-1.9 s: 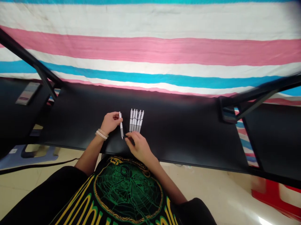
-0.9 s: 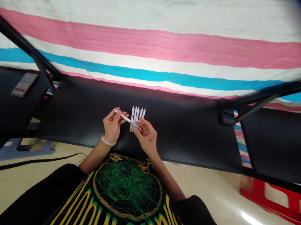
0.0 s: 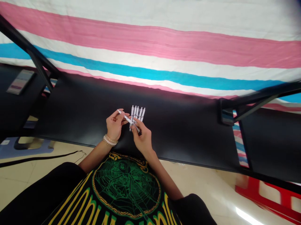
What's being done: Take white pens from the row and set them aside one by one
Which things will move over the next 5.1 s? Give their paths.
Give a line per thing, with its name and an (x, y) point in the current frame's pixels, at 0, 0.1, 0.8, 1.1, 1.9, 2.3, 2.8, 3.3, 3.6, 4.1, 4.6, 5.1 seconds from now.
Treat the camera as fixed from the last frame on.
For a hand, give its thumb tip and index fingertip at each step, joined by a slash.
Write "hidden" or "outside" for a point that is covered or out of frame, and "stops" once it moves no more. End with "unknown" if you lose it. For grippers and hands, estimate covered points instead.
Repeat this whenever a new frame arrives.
white pen with grey grip: (128, 119) (128, 119) (129, 120) (128, 120) (129, 120) (128, 120) (126, 124) (121, 127) (121, 126) (141, 113) (155, 106) (155, 107)
white pen with grey grip: (132, 116) (132, 116) (132, 116) (132, 116) (132, 116) (132, 116) (132, 116) (132, 116) (132, 116) (132, 116) (132, 118) (124, 120)
left hand: (124, 112)/(123, 109) (123, 112)/(122, 109) (120, 111)/(122, 110) (122, 111)/(122, 109) (124, 114)/(123, 112) (125, 114)/(124, 112) (125, 113)/(127, 110) (112, 111)/(119, 111) (112, 111)/(118, 111) (128, 114)/(131, 111) (133, 112)/(132, 109) (126, 112)/(127, 108)
right hand: (133, 127)/(133, 118) (135, 127)/(130, 121) (139, 128)/(132, 122) (136, 128)/(133, 119) (138, 127)/(141, 121) (139, 128)/(141, 122) (136, 132)/(141, 123) (140, 131)/(142, 125) (137, 132)/(140, 125) (144, 123)/(146, 117) (153, 112)/(156, 108) (154, 120)/(155, 116)

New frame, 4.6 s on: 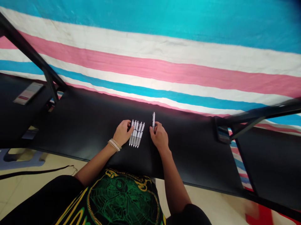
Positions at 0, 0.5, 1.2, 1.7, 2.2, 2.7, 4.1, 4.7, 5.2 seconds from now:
white pen with grey grip: (131, 133) (124, 134) (128, 129) (127, 129) (127, 129) (127, 130) stops
left hand: (133, 127)/(132, 123) (125, 126)/(126, 122) (125, 121)/(126, 118) (123, 121)/(122, 120) (122, 121)/(122, 119) (123, 123)/(122, 120) (120, 122)/(120, 121) (123, 125)/(123, 123) (122, 124)/(121, 122)
right hand: (151, 127)/(154, 123) (153, 135)/(154, 132) (134, 137)/(129, 138) (134, 138)/(134, 129) (133, 138)/(133, 132) (133, 138)/(131, 135) (137, 138)/(132, 134) (135, 138)/(137, 131) (135, 138)/(139, 132)

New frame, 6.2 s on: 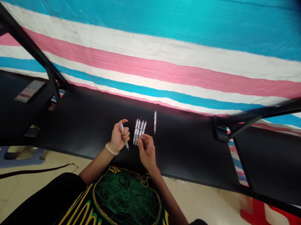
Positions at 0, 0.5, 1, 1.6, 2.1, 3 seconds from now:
white pen with grey grip: (125, 137) (125, 138) (135, 131) (153, 125) stops
white pen with grey grip: (135, 132) (135, 132) (135, 132) (133, 132) (129, 133) (131, 132)
left hand: (122, 122)/(128, 121) (118, 122)/(124, 120) (129, 122)/(136, 122) (133, 131)/(135, 122) (132, 134)/(131, 129) (128, 124)/(130, 123)
right hand: (139, 140)/(141, 135) (142, 140)/(143, 136) (139, 141)/(141, 134) (151, 132)/(156, 127) (140, 139)/(141, 134) (137, 140)/(132, 142)

